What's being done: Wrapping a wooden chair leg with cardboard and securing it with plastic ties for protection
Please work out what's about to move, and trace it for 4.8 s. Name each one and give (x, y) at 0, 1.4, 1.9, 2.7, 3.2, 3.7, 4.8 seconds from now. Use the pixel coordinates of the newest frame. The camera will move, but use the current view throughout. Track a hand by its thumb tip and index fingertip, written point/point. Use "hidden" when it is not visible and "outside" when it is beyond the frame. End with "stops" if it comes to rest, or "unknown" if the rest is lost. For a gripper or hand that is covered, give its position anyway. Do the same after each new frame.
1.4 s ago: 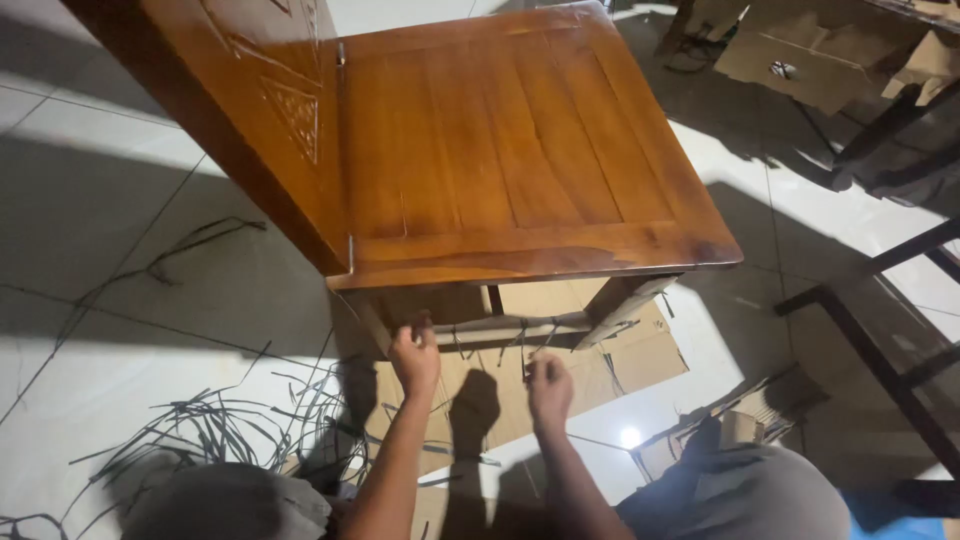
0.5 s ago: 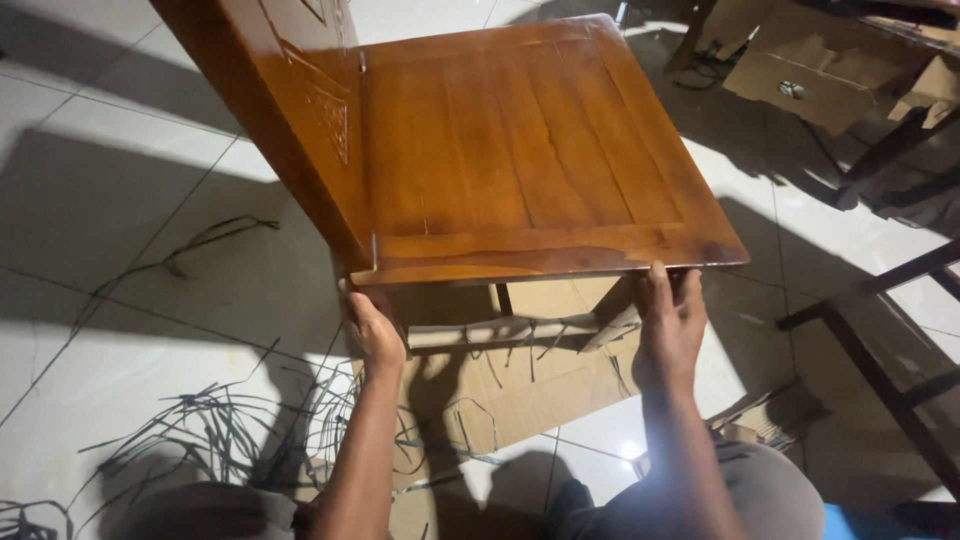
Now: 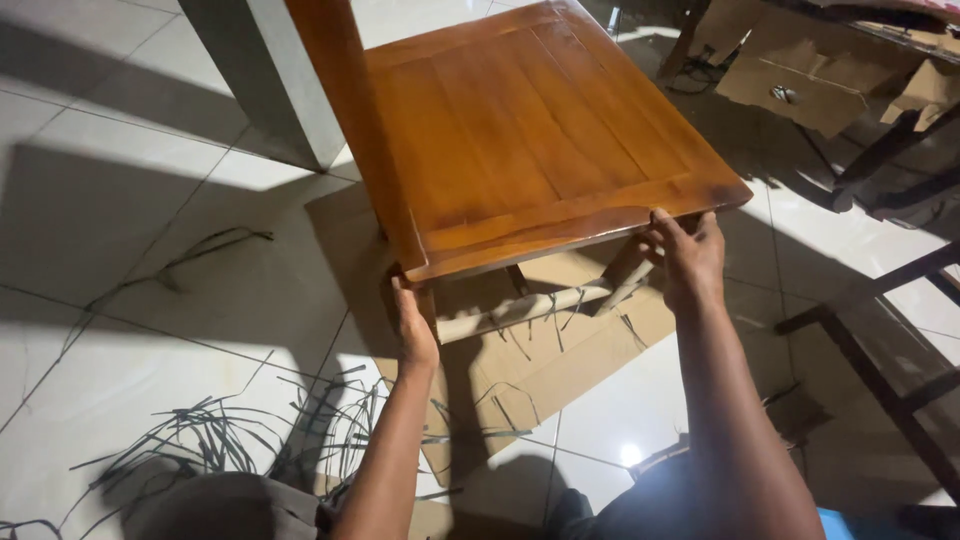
varnished wooden chair: (502, 150) (585, 184) stops
black plastic tie: hidden hidden hidden hidden hidden (286, 514) (411, 467)
right hand: (658, 209)/(676, 208) (453, 403)/(452, 428) (399, 443)/(411, 445) outside/(303, 535) outside (290, 526)/(287, 510) (418, 463)/(416, 466)

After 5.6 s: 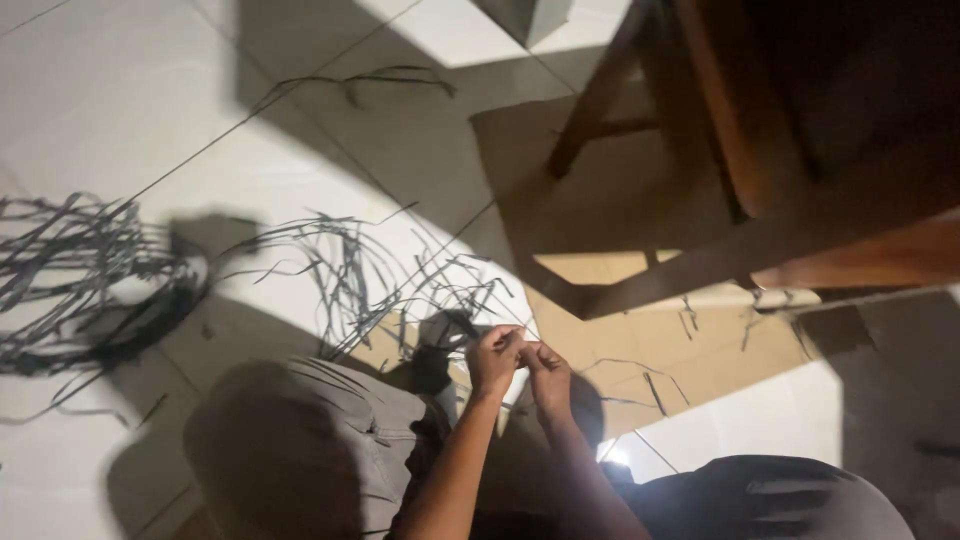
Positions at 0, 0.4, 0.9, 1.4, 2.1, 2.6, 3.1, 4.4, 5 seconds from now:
folded cardboard sleeve: hidden outside outside outside (943, 525) (734, 385) (657, 304) (676, 286) (687, 284)
black plastic tie: (523, 343) (575, 344) (646, 424) (747, 469) (736, 428) (640, 360) (597, 269) hidden hidden
left hand: (525, 334)/(523, 329) (578, 321)/(581, 322) (664, 383)/(664, 384) (738, 476)/(736, 480) (752, 463)/(744, 448) (647, 382)/(668, 351) (600, 309)/(589, 298) (640, 306)/(604, 272) (620, 268)/(613, 262)
right hand: (518, 347)/(515, 353) (580, 370)/(574, 380) (668, 448)/(656, 454) outside (796, 539)/(800, 531) (684, 371)/(668, 372) (658, 308)/(639, 307) (649, 303)/(679, 283) (642, 297)/(687, 282)

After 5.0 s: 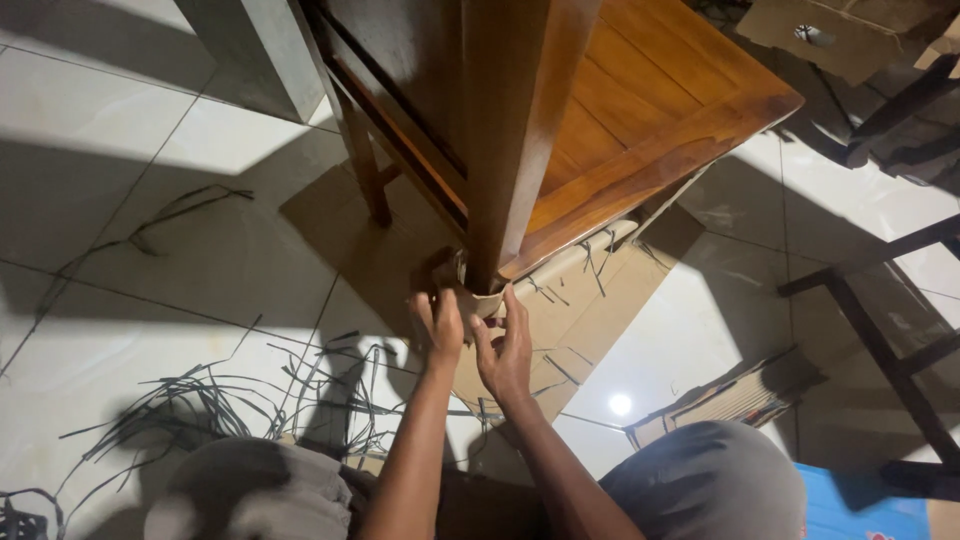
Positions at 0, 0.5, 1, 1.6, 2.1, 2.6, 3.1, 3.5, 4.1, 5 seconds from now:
black plastic tie: hidden hidden hidden hidden (464, 319) (552, 363) (509, 285) (485, 297) (458, 311) (492, 309)
left hand: (457, 297)/(450, 293) (462, 268)/(469, 267) (513, 304)/(494, 285) (527, 305)/(491, 268) (436, 307)/(460, 315) (502, 307)/(457, 296) (511, 298)/(491, 275) (502, 306)/(484, 269) (446, 305)/(443, 300) (493, 310)/(489, 316)
right hand: (475, 321)/(509, 286) (477, 318)/(510, 281) (484, 326)/(490, 309) (526, 264)/(518, 269) (487, 329)/(477, 329) (577, 345)/(566, 352) (516, 287)/(504, 281) (469, 308)/(490, 292) (477, 312)/(487, 308) (489, 313)/(503, 294)

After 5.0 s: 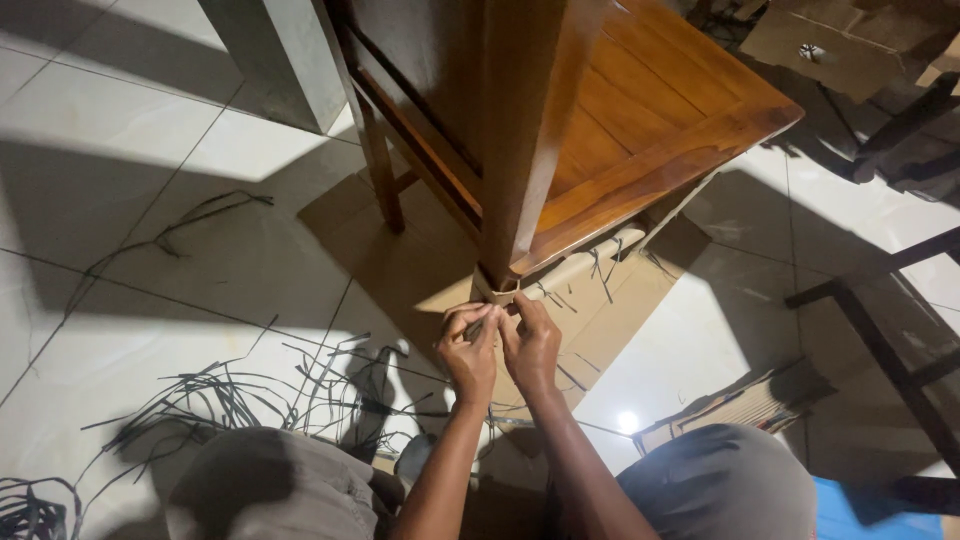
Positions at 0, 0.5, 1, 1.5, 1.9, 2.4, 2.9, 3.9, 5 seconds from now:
black plastic tie: (497, 307) (499, 309) (494, 327) (489, 328) (487, 333) (499, 325) (493, 333) (491, 325) (489, 323)
left hand: (498, 308)/(494, 313) (505, 309)/(493, 322) (493, 332)/(492, 334) (492, 339)/(492, 344) (490, 351)/(499, 349) (497, 342)/(499, 333) (492, 336)/(492, 330) (489, 347)/(496, 347) (465, 309)/(487, 324)
right hand: (494, 312)/(507, 293) (511, 319)/(507, 305) (504, 350)/(495, 339) (503, 382)/(489, 377) (490, 324)/(496, 317) (506, 338)/(500, 326) (513, 362)/(503, 347) (493, 322)/(500, 326) (498, 326)/(498, 334)

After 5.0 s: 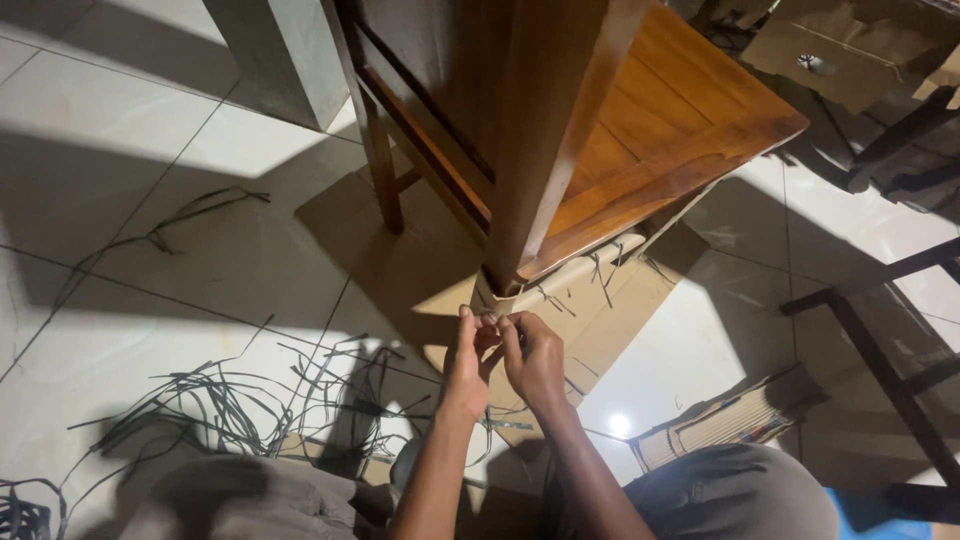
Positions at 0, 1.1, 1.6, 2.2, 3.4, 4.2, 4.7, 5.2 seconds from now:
left hand: (467, 306)/(488, 321) (474, 323)/(477, 329) (473, 307)/(471, 310) (464, 308)/(463, 310) (487, 322)/(494, 329) (483, 318)/(484, 320) (487, 314)/(488, 316) (484, 317)/(493, 318)
right hand: (500, 322)/(499, 331) (500, 326)/(502, 324) (524, 314)/(523, 315) (523, 321)/(519, 320) (505, 326)/(495, 315) (495, 319)/(494, 319) stops

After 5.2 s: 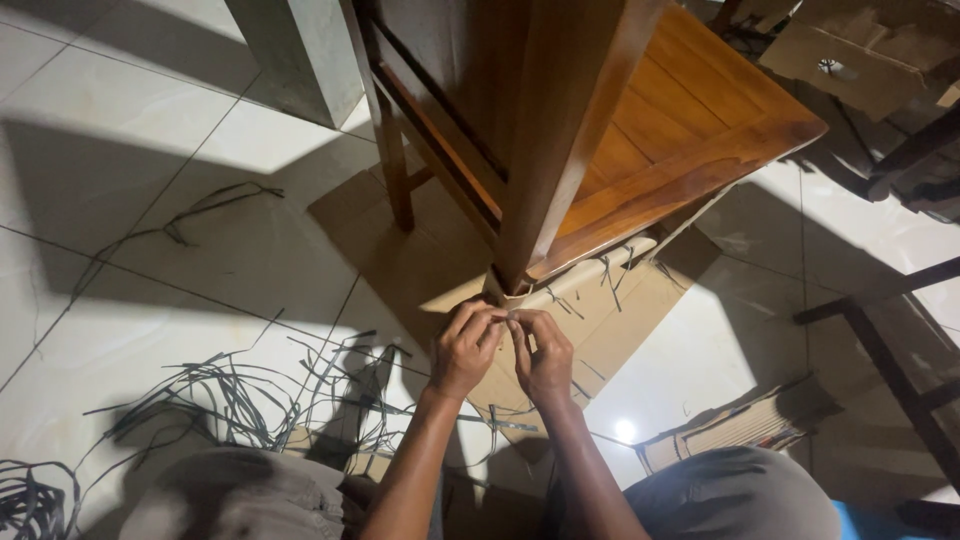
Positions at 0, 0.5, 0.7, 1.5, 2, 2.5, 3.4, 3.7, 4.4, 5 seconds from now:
black plastic tie: (514, 424) (514, 424) (514, 424) (514, 424) (514, 424) (514, 424) (514, 424) (514, 424) (489, 413) (500, 405)
left hand: (495, 317)/(504, 318) (499, 319)/(501, 318) (500, 319)/(505, 317) (497, 323)/(501, 319) (497, 319)/(498, 318) (489, 309)/(484, 310) (499, 305)/(492, 309) (500, 305)/(494, 308) (493, 329)/(468, 332) (489, 405)/(482, 392)
right hand: (509, 320)/(509, 321) (512, 321)/(516, 319) (511, 323)/(510, 317) (504, 329)/(501, 325) (507, 326)/(508, 323) (517, 324)/(520, 321) (517, 342)/(510, 342) (511, 349)/(505, 349) (507, 393)/(504, 394) (519, 419)/(519, 404)

